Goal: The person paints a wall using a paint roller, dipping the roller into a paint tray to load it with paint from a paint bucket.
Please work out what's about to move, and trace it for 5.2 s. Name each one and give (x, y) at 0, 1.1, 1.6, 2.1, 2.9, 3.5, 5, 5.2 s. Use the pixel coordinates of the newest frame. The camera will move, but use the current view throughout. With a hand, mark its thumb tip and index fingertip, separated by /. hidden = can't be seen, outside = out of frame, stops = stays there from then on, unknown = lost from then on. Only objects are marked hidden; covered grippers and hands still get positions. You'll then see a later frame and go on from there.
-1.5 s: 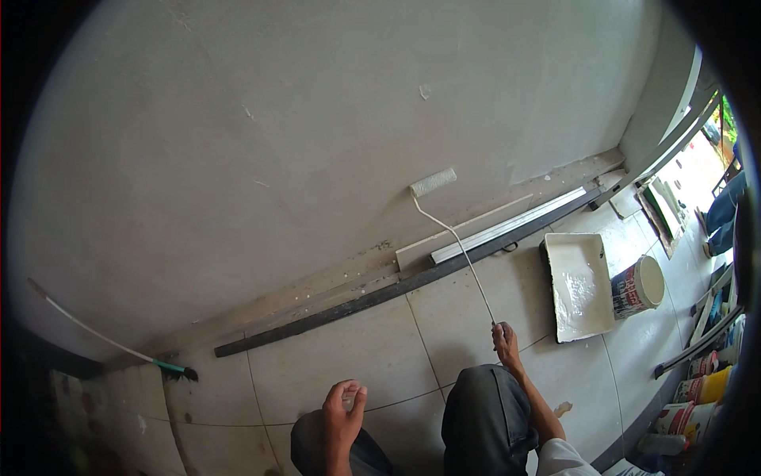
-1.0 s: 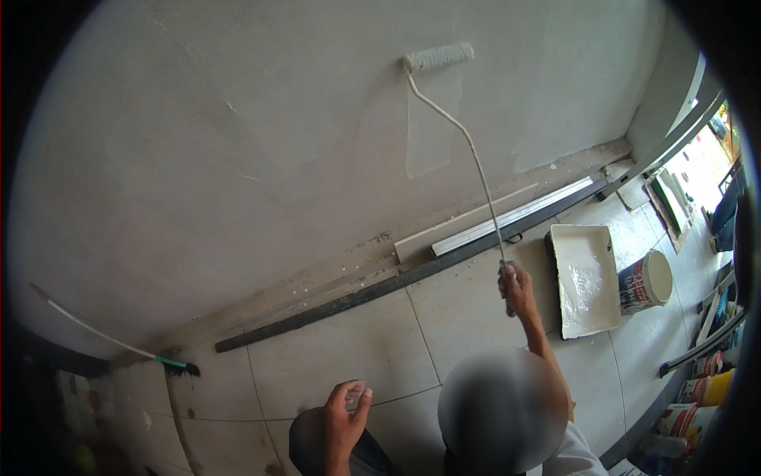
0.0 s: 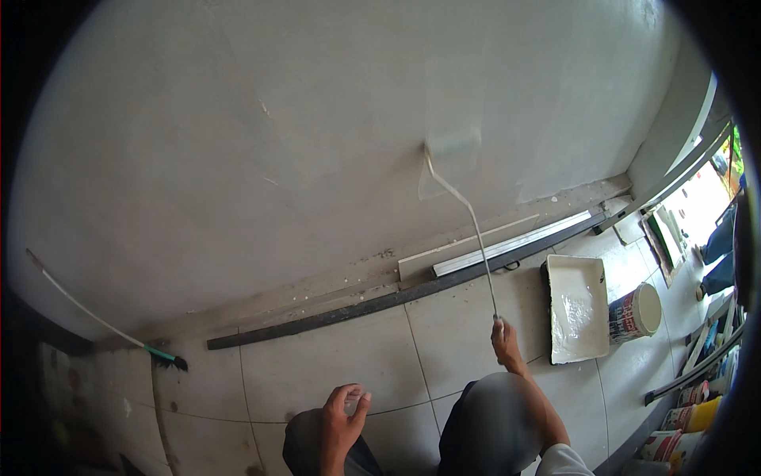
long-handled paint roller: (477, 226) (440, 225) (439, 261) (420, 269) (418, 271) (410, 276) (357, 229) (368, 302)
left hand: (367, 396)/(359, 390) (352, 403)/(344, 397) (346, 405)/(338, 399) (339, 413)/(330, 405) (349, 371)/(340, 365) (342, 368)/(332, 362) (318, 379)/(307, 372) (313, 382)/(303, 375)
right hand: (495, 320)/(495, 332) (465, 326)/(463, 336) (469, 346)/(472, 348) (444, 353)/(445, 361) (441, 358)/(443, 370) (429, 360)/(432, 372) (379, 346)/(387, 361) (390, 382)/(397, 394)

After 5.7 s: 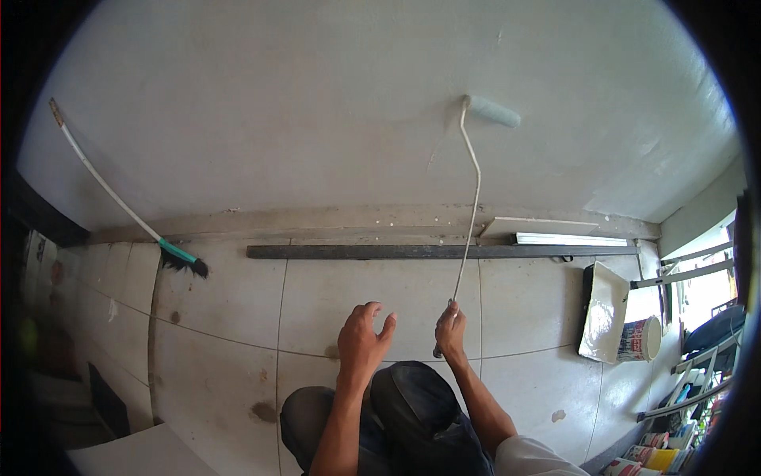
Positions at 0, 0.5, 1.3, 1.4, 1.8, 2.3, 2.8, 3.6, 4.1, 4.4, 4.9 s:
long-handled paint roller: (477, 199) (472, 190) (458, 247) (455, 255) (471, 217) (464, 247) (486, 259) (493, 256) (512, 234) (506, 264) (514, 267)
right hand: (455, 307)/(443, 327) (459, 297)/(451, 311) (459, 327)/(455, 344) (459, 330)/(455, 347) (472, 316)/(460, 338) (469, 331)/(464, 354) (493, 336)/(485, 359) (500, 327)/(494, 351) (515, 320)/(507, 344) (515, 331)/(509, 356) (517, 335)/(510, 357)

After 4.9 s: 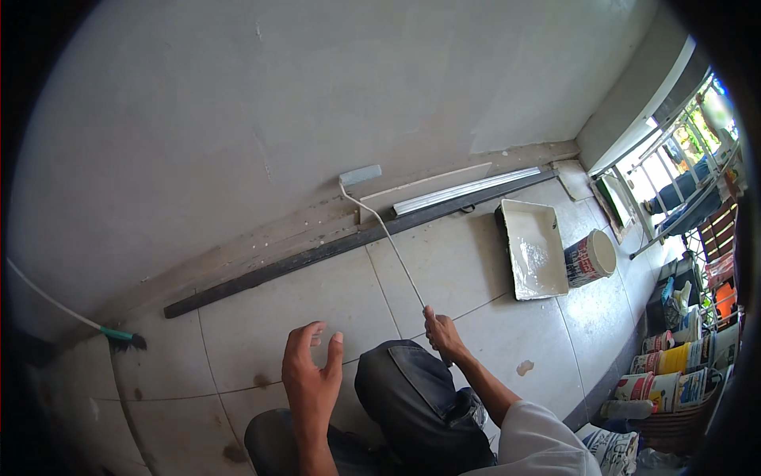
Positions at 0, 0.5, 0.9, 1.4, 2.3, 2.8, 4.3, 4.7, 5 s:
long-handled paint roller: (390, 238) (553, 260) (558, 335) (544, 296) (537, 301) stops
left hand: (338, 339)/(322, 328) (377, 343)/(360, 330) (386, 354)/(371, 339) (382, 364)/(367, 348) (325, 309)/(317, 300) (326, 321)/(320, 314) (290, 319)/(291, 315) (306, 315)/(307, 313) (309, 312)/(310, 309)
right hand: (429, 305)/(433, 329) (557, 324)/(554, 340) (571, 384)/(571, 398) (549, 346)/(552, 358) outside outside outside outside outside/(462, 472)

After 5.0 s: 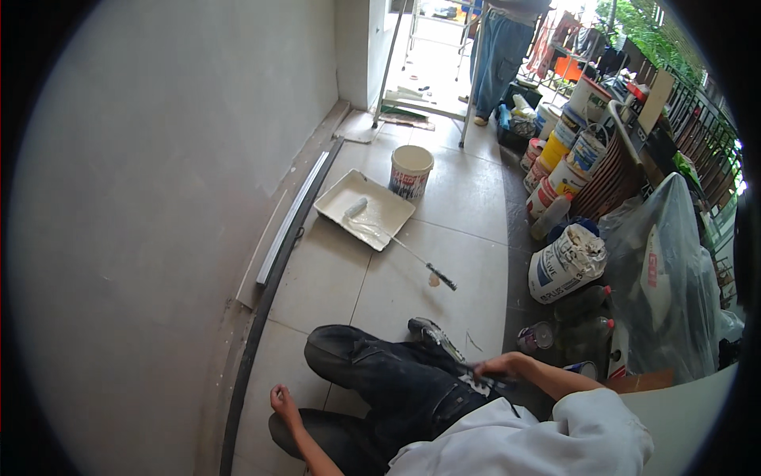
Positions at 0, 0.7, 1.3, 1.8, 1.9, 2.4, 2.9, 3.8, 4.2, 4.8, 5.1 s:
black smartphone: (490, 375) (476, 356) hidden hidden hidden hidden hidden hidden hidden hidden hidden
left hand: (280, 387)/(280, 386) (279, 388)/(279, 388) (281, 386)/(282, 387) (281, 383)/(282, 384) (281, 384)/(283, 385) (281, 389)/(281, 390) (284, 390)/(283, 389) (284, 391)/(283, 390) (301, 379)/(299, 379) (340, 333)/(334, 331) (351, 327)/(345, 325)
right hand: (468, 376)/(463, 376) (461, 370)/(456, 341) (467, 387)/(469, 395) (457, 384)/(456, 393) (460, 388)/(459, 395) (456, 375)/(458, 391) (467, 387)/(468, 388) (465, 356)/(451, 371) (440, 296)/(449, 285) (447, 281)/(453, 276) (453, 277)/(460, 274)

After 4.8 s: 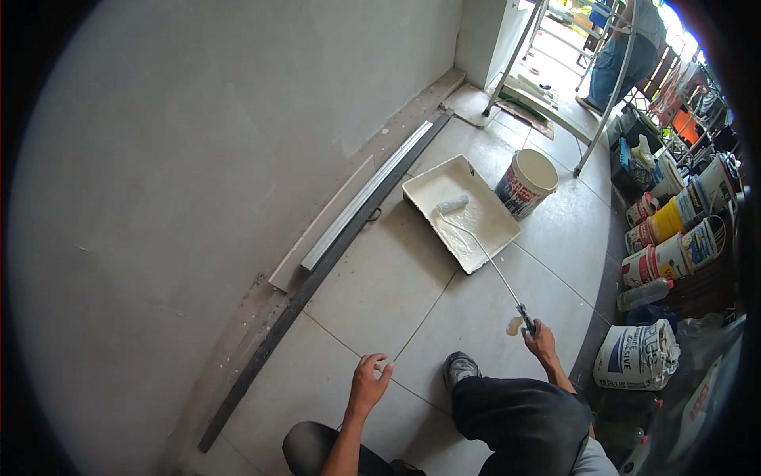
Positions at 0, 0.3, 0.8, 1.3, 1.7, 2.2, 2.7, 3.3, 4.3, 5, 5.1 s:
long-handled paint roller: (490, 258) (497, 264) (504, 258) (493, 242) (502, 264) (489, 252) (514, 271) (506, 263) (510, 278) (496, 265) (497, 255)
left hand: (393, 364)/(385, 356) (408, 361)/(401, 354) (403, 365)/(396, 358) (397, 367)/(390, 361) (401, 369)/(394, 363) stops
right hand: (529, 332)/(537, 328) (540, 335)/(548, 333) (557, 320)/(567, 327) (540, 298)/(550, 303) (551, 334)/(561, 339) (540, 340)/(539, 360) (547, 346)/(550, 360) (539, 340)/(546, 354) (537, 360)/(544, 368) (522, 348)/(513, 369) (519, 342)/(512, 363)

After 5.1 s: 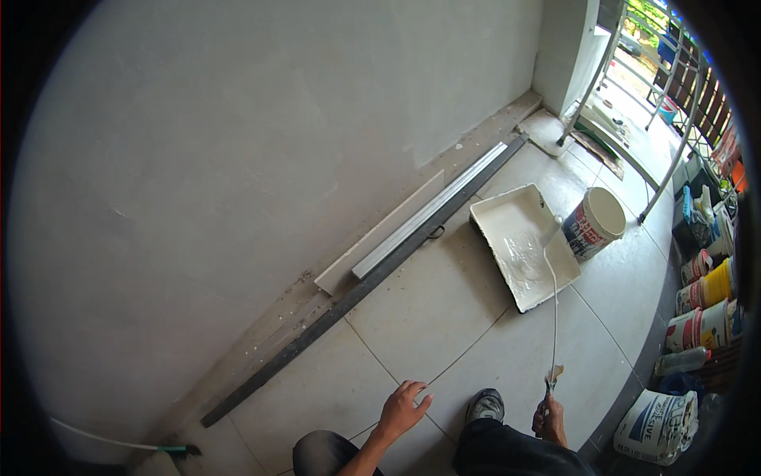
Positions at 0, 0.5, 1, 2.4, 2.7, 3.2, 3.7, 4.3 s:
long-handled paint roller: (555, 297) (549, 295) (531, 288) (435, 246) (431, 235) (422, 176) (426, 228) (416, 197)
left hand: (431, 397)/(424, 386) (427, 397)/(420, 386) (431, 393)/(424, 384) (407, 393)/(398, 386) stops
right hand: (554, 391)/(541, 410) (556, 384)/(541, 407) (547, 388)/(544, 405) (495, 327)/(501, 327) (485, 314)/(493, 313) (490, 286)/(500, 287) (489, 309)/(499, 311) (476, 298)/(486, 300)

